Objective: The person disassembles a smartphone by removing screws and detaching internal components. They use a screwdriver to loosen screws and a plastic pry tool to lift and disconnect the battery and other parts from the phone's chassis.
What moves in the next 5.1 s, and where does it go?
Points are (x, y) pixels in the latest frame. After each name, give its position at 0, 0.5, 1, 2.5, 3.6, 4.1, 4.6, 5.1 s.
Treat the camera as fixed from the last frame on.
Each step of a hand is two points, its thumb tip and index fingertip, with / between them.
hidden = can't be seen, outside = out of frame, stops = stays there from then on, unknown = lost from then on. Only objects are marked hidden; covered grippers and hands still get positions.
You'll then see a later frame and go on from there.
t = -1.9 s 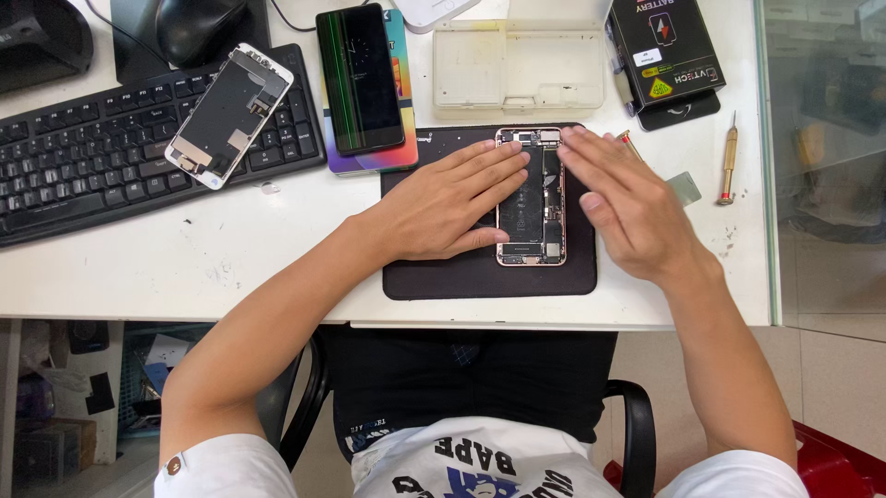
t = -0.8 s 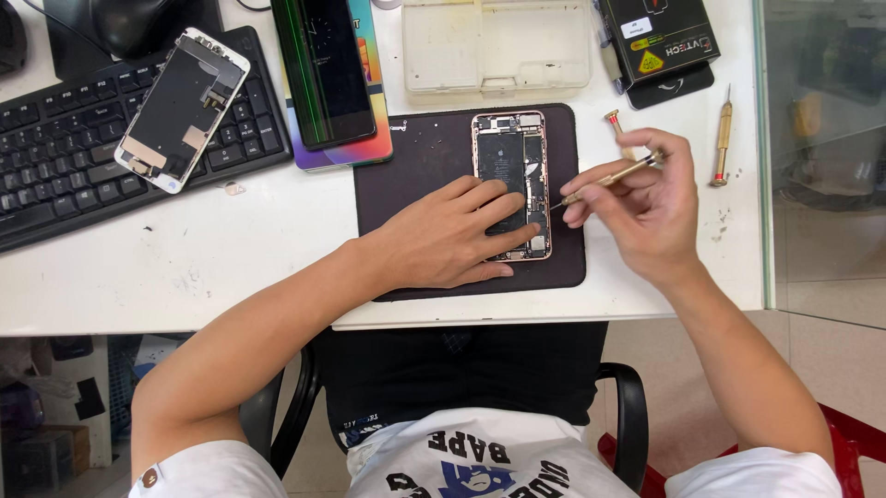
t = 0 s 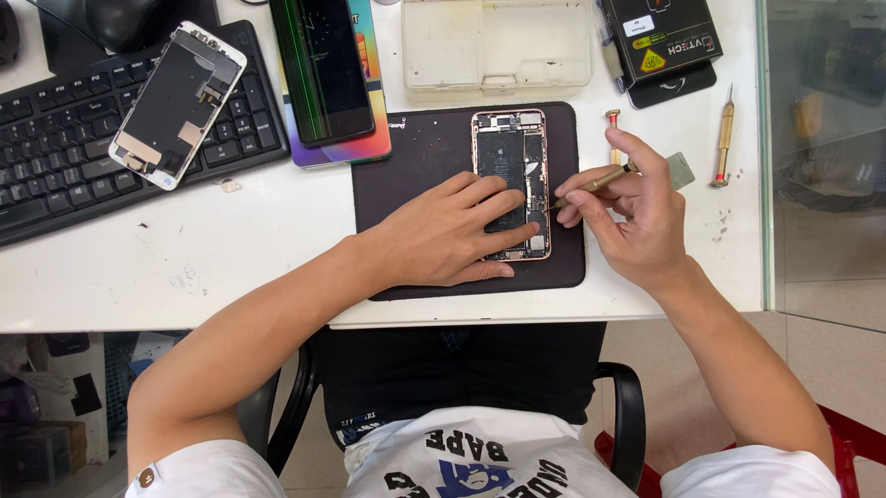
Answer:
gold screwdriver with dark cap: (598, 183) (579, 192) (559, 202) (640, 189) (574, 189) (560, 196) (546, 204) (558, 204)
left hand: (511, 277)/(529, 230) (520, 267)/(525, 215) (520, 235)/(519, 201) (540, 244)/(542, 232) (512, 265)/(515, 212) (511, 262)/(512, 207) (511, 259)/(512, 209) (515, 254)/(514, 207)
right hand: (576, 194)/(606, 134) (556, 216)/(587, 213) (559, 215)/(543, 169) (615, 193)/(651, 126) (561, 191)/(575, 142) (534, 217)/(561, 210) (536, 219)/(525, 167) (541, 223)/(530, 153)

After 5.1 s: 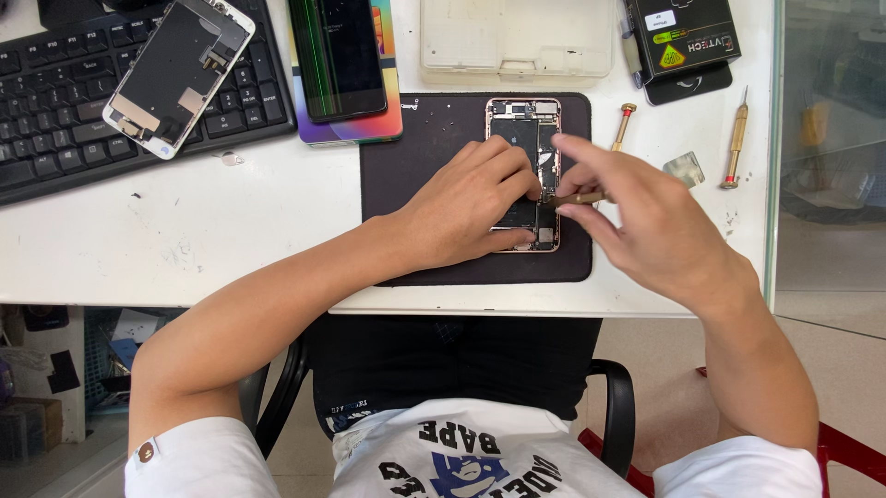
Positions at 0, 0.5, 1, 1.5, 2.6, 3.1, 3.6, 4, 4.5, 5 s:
gold screwdriver with dark cap: (579, 198) (625, 195) (642, 202) (609, 229) hidden (577, 243) (642, 224) (640, 218) (634, 223) (660, 216)
left hand: (527, 247)/(529, 198) (548, 229)/(543, 218) (542, 236)/(553, 221) (531, 226)/(543, 212) (531, 226)/(541, 210) (529, 228)/(539, 212) (532, 223)/(546, 208) (562, 250)/(557, 238) (555, 247)/(553, 238) (551, 251)/(555, 236)
right hand: (558, 216)/(555, 143) (601, 207)/(631, 135) (627, 203)/(667, 147) (602, 228)/(628, 183) (574, 254)/(559, 242) (588, 259)/(545, 203) (615, 230)/(650, 155) (616, 225)/(657, 157) (610, 229)/(647, 163) (640, 215)/(682, 157)

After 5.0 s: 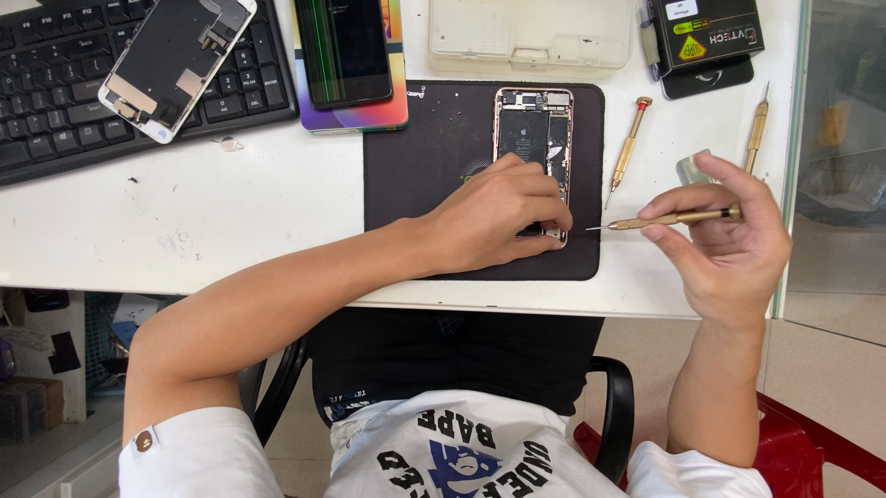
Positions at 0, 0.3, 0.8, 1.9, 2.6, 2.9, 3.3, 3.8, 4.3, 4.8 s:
gold screwdriver with dark cap: (670, 219) (681, 204) (581, 203) (568, 192) (655, 204) (617, 169) (628, 167) (611, 164) (593, 157) (611, 157)
left hand: (556, 251)/(560, 236) (524, 251)/(550, 189) (524, 262)/(551, 177) (520, 266)/(541, 180) (516, 268)/(537, 183) (514, 272)/(544, 185) (513, 272)/(547, 185) (515, 273)/(550, 184) (515, 272)/(545, 190) (556, 224)/(544, 216)
right hand: (649, 216)/(696, 158) (659, 194)/(636, 165) (566, 205)/(567, 193) (566, 208)/(577, 214) (663, 154)/(615, 174) (647, 141)/(613, 163) (593, 172)/(667, 103) (582, 173)/(632, 99) (570, 165)/(600, 92) (588, 161)/(622, 91)

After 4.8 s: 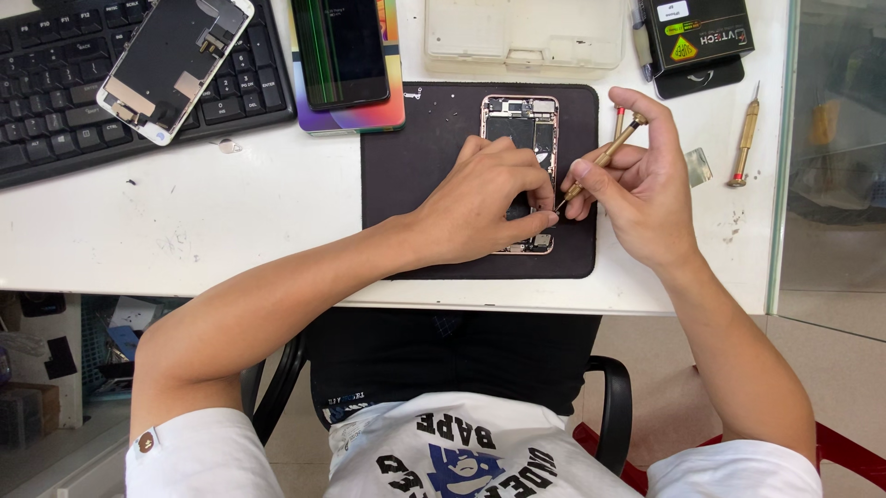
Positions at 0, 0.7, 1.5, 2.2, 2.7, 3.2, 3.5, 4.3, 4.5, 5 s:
gold screwdriver with dark cap: (604, 159) (625, 152) (590, 248) (583, 248) (584, 246) (607, 234) (633, 239) (541, 229) (534, 229) hidden
small black speaker module: (540, 237) (484, 208) (404, 200) (347, 195) stops
left hand: (551, 225)/(539, 218) (488, 188)/(472, 184) (385, 204)/(359, 159) (482, 253)/(472, 224) (480, 255)/(473, 226) (482, 256)/(475, 228) (481, 256)/(478, 228) (486, 262)/(485, 242) (486, 261)/(485, 240) (476, 264)/(476, 238)
right hand: (581, 163)/(613, 95) (604, 150)/(643, 85) (592, 267)/(539, 236) (576, 257)/(535, 235) (574, 249)/(533, 235) (599, 239)/(560, 226) (664, 212)/(602, 218) (518, 238)/(552, 182) (513, 239)/(543, 186) (479, 266)/(504, 243)

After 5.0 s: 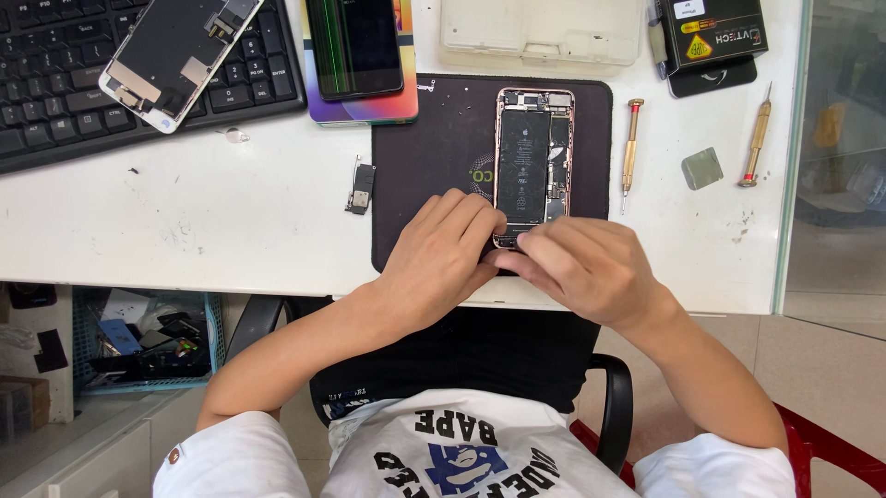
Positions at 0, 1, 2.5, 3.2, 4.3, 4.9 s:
gold screwdriver with dark cap: hidden hidden (672, 255) (694, 178) (681, 171) (681, 171)
left hand: (493, 260)/(496, 233) (498, 259)/(499, 219) (500, 259)/(503, 229) (497, 261)/(506, 242) (430, 243)/(428, 228) (501, 319)/(516, 294)
right hand: (499, 262)/(529, 240) (522, 255)/(551, 247) (638, 258)/(670, 216) (670, 172)/(695, 133) (869, 232)/(864, 222) (543, 149)/(537, 145)

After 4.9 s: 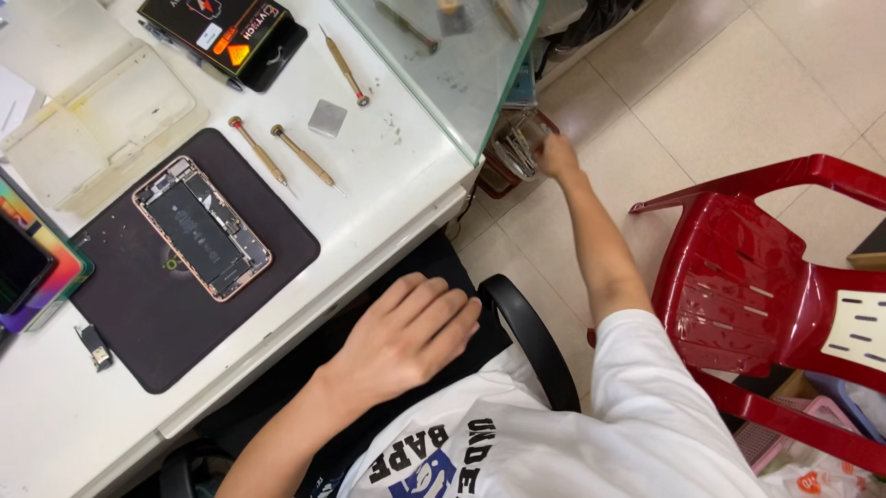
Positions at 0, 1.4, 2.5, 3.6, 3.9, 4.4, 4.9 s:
opened rose-gold smartphone chassis: (202, 228) (202, 228) (497, 157) stops
left hand: (463, 326)/(472, 300) (477, 273)/(552, 163) (473, 264)/(479, 211) (471, 263)/(479, 214) (470, 264)/(483, 210) (484, 262)/(485, 206) (499, 249)/(501, 204)

